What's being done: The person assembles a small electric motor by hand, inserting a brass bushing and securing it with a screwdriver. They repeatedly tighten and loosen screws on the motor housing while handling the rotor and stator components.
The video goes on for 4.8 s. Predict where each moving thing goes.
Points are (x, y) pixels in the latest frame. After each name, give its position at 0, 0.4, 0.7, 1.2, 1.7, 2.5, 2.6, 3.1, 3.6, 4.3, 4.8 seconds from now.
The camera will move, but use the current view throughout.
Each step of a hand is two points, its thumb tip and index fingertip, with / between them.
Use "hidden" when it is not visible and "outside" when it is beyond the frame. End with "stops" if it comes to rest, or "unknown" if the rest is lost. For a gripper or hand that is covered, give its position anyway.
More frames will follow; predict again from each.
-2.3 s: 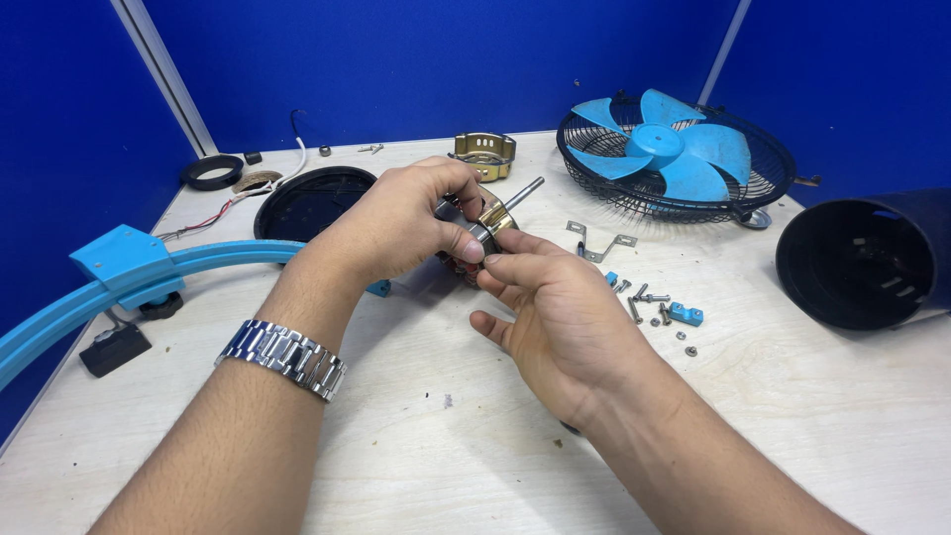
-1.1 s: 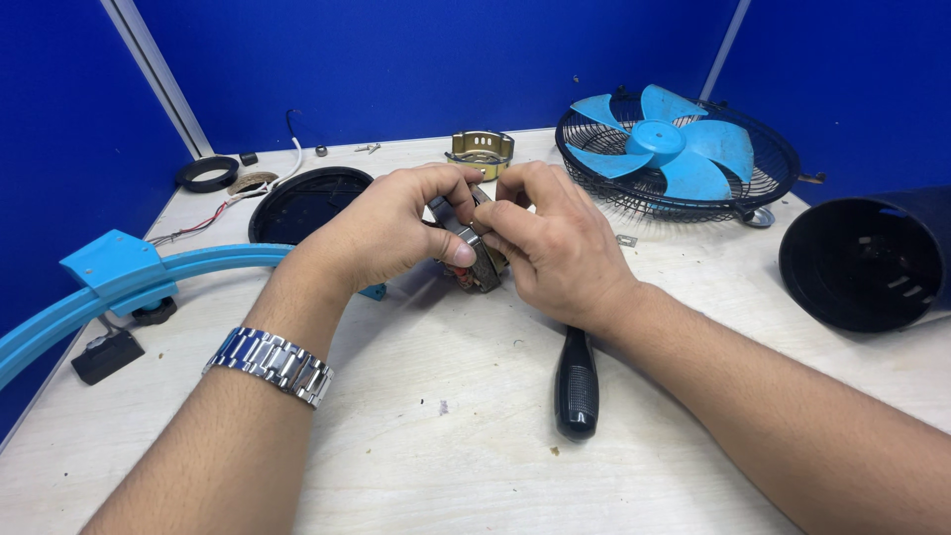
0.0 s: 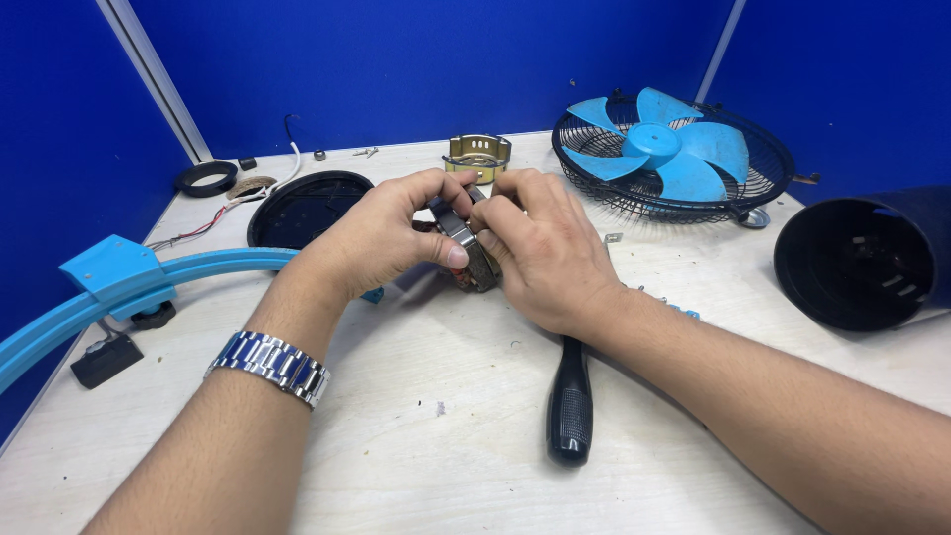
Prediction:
small electric motor with red windings: (467, 247) (476, 246) (482, 247) (475, 234) (490, 249) (476, 226) (477, 228) (476, 228) (457, 217) stops
black-handled screwdriver: (572, 354) (572, 354) (572, 354) (572, 354) (572, 354) (614, 360) (606, 340) (583, 355) (604, 301) (569, 255) (582, 262)
left hand: (468, 261)/(469, 222) (471, 263)/(474, 229) (502, 280)/(510, 208) (513, 215)/(471, 182) (496, 207)/(491, 198) (470, 203)/(465, 184) (470, 203)/(465, 182) (468, 205)/(463, 180) (431, 193)/(433, 180) stops
right hand: (483, 235)/(481, 221) (503, 234)/(505, 223) (512, 235)/(506, 227) (486, 292)/(494, 200) (495, 245)/(513, 193) (566, 320)/(562, 297) (580, 309)/(560, 293) (573, 393)/(586, 317) (601, 341)/(605, 311) (576, 305)/(583, 273) (575, 296)/(579, 259)

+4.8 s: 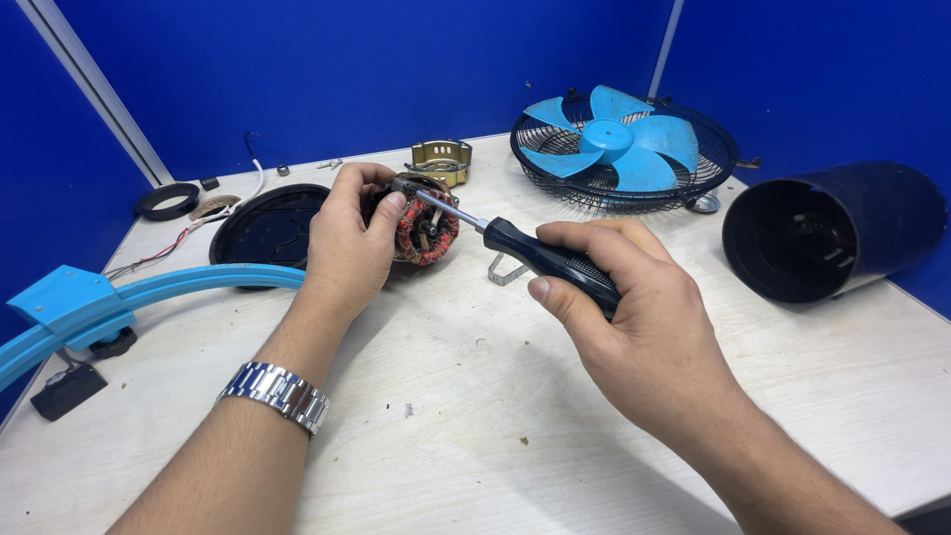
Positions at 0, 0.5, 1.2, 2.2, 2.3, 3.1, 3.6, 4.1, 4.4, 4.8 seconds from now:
black-handled screwdriver: (520, 245) (522, 244) (534, 247) (543, 233) (545, 229) (540, 240) (534, 230) (528, 252) (517, 254) (518, 264)
left hand: (396, 196)/(395, 186) (397, 197)/(396, 186) (407, 201)/(407, 189) (412, 198)/(411, 183) (413, 201)/(411, 185) (408, 196)/(404, 183) (407, 195)/(407, 180) (449, 225)/(410, 174) (432, 233)/(404, 172) (420, 239)/(405, 178)
right hand: (531, 282)/(534, 248) (542, 289)/(541, 247) (578, 256)/(590, 258) (597, 262)/(620, 267) (620, 244)/(621, 254) (578, 274)/(604, 247) (585, 272)/(604, 240) (550, 312)/(571, 281) (550, 320)/(554, 277) (555, 321)/(548, 282)

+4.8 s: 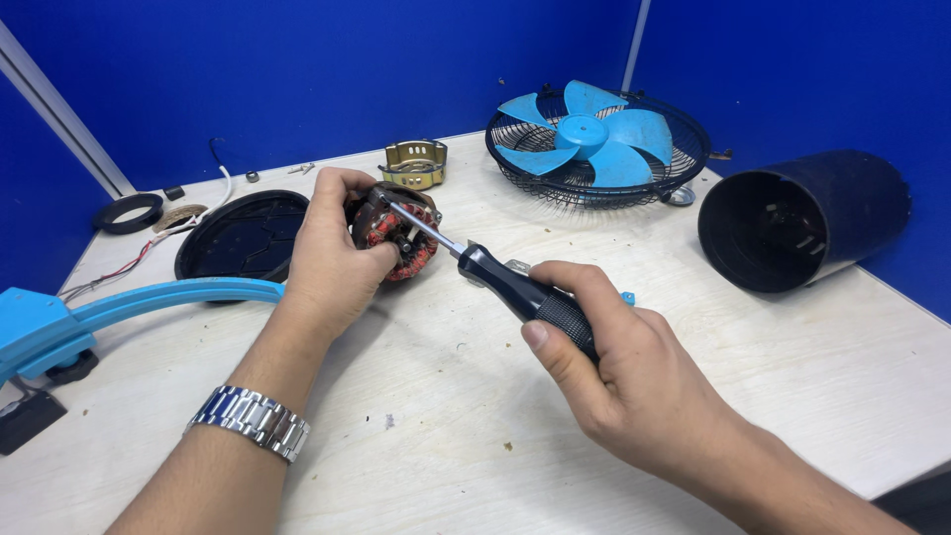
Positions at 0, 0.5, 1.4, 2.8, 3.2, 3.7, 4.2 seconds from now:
small electric motor with red windings: (397, 230) (402, 232) (401, 230) (353, 213) (366, 230) (391, 254) (375, 254)
black-handled screwdriver: (493, 275) (508, 270) (506, 295) (484, 322) (469, 314) (475, 342) (475, 342)
left hand: (393, 251)/(374, 188) (396, 246)/(376, 189) (397, 251)/(382, 197) (342, 224)/(305, 173) (362, 248)/(329, 175) (385, 291)/(348, 178) (386, 248)/(352, 188)
right hand: (533, 334)/(525, 292) (503, 312)/(513, 254) (498, 320)/(506, 293) (486, 357)/(509, 347) (459, 358)/(498, 322) (414, 269)/(421, 217) (414, 255)/(426, 245)

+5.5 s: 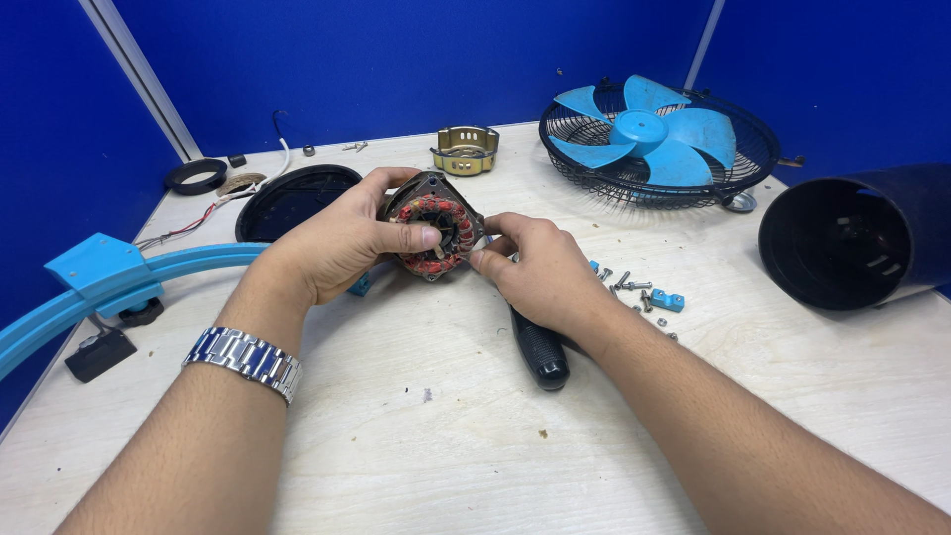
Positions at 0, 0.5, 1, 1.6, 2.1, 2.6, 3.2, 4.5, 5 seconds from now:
left hand: (443, 237)/(421, 176) (433, 204)/(413, 179) (433, 206)/(415, 178) (434, 206)/(412, 181) (439, 222)/(412, 182) (439, 226)/(414, 184) (440, 230)/(414, 182) (440, 225)/(413, 183) (444, 233)/(412, 190)

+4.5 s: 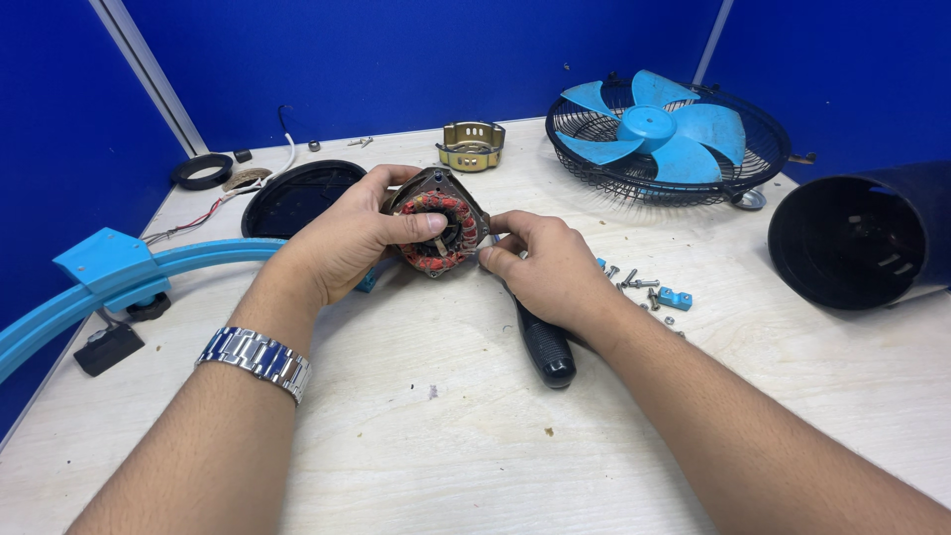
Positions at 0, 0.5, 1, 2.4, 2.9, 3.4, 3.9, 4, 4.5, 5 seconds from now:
small electric motor with red windings: (437, 223) (437, 229) (439, 226) (455, 219) (449, 220) (447, 223) (424, 210) (416, 208) stops
black-handled screwdriver: (528, 317) (528, 317) (528, 317) (528, 317) (528, 317) (528, 317) (528, 317) (528, 317) (528, 289) (525, 275)
left hand: (447, 219)/(420, 176) (450, 226)/(419, 183) (457, 220)/(435, 187) (463, 229)/(449, 161) (462, 233)/(440, 165) (474, 233)/(450, 168) (446, 218)/(415, 163) (441, 213)/(405, 162) (440, 216)/(406, 163) (438, 221)/(395, 155)
right hand: (481, 257)/(488, 233) (485, 248)/(486, 231) (487, 239)/(489, 230) (506, 197)/(492, 197) (483, 237)/(478, 185) (483, 234)/(476, 181) (482, 253)/(495, 219) (481, 300)/(517, 247) (512, 343)/(543, 304) (533, 307)/(538, 288)

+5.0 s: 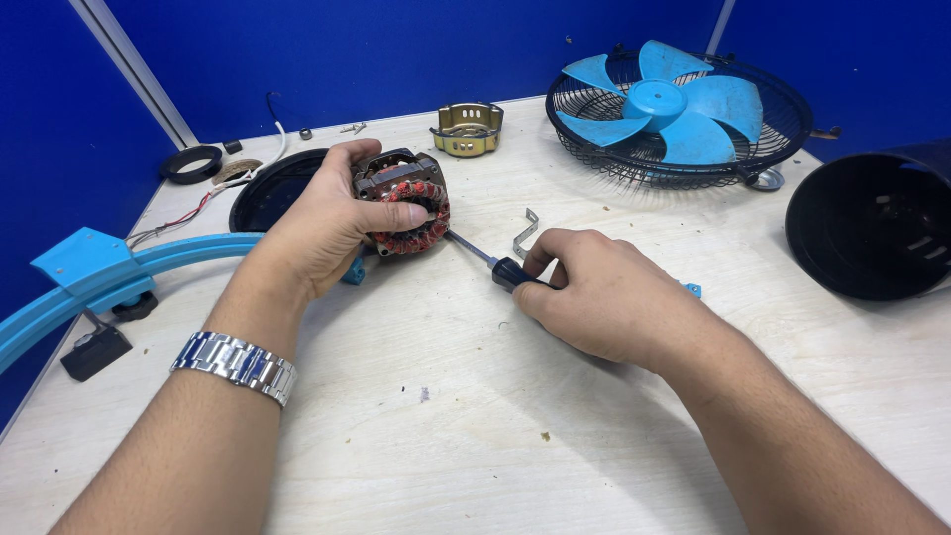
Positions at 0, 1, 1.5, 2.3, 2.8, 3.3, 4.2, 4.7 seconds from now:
black-handled screwdriver: (516, 278) (531, 204) (517, 219) (514, 218) (512, 218) (509, 222) (517, 225) (525, 236)
left hand: (426, 214)/(381, 144) (416, 214)/(385, 152) (394, 211)/(372, 140) stops
right hand: (530, 305)/(537, 282) (544, 220)/(546, 203) (534, 244)/(531, 212) (538, 244)/(537, 215) (537, 245)/(538, 213) (523, 267)/(520, 261) (538, 260)/(534, 210) (550, 253)/(535, 259)

